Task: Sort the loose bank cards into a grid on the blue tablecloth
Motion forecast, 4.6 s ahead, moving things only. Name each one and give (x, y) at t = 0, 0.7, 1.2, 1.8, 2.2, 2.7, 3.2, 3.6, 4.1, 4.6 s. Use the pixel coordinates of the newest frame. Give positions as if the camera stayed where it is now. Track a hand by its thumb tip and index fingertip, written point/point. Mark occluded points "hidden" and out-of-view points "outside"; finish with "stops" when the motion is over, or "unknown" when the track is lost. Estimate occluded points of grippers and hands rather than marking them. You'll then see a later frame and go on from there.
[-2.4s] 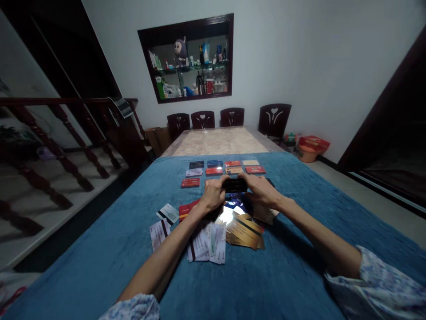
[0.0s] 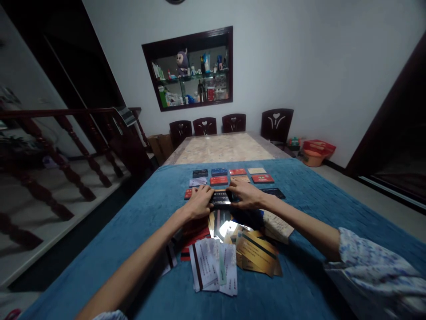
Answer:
black bank card stack: (222, 197) (207, 182) (203, 175) (201, 171) stops
left hand: (210, 206)/(216, 197) (201, 190)/(205, 182) (196, 181)/(201, 175) (194, 177)/(198, 172) (194, 177)/(199, 174) (194, 177)/(199, 176) (194, 178)/(200, 172) (193, 179)/(198, 170) (193, 184)/(199, 171) (197, 191)/(202, 179)
right hand: (231, 205)/(227, 194) (219, 187)/(215, 181) (211, 179)/(209, 173) (210, 175)/(207, 171) (209, 174)/(207, 171) (211, 175)/(208, 173) (210, 175)/(208, 173) (212, 174)/(209, 171) (213, 176)/(210, 174) (219, 182)/(218, 182)

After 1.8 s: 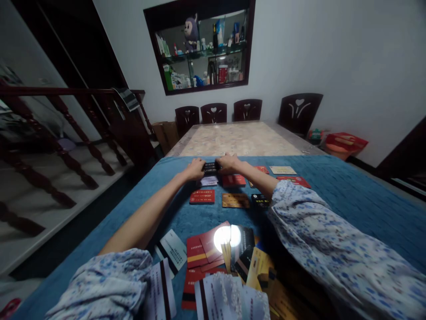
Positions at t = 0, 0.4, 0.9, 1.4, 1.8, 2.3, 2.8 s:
left hand: (201, 173)/(206, 167) (201, 172)/(206, 168) (201, 172)/(207, 171) (200, 173)/(208, 166) (199, 175)/(206, 163) (199, 181)/(207, 166) (204, 192)/(211, 177)
right hand: (220, 171)/(217, 166) (219, 170)/(217, 166) (221, 172)/(217, 169) (221, 172)/(217, 168) (223, 171)/(219, 166) (226, 174)/(221, 171) (234, 183)/(232, 182)

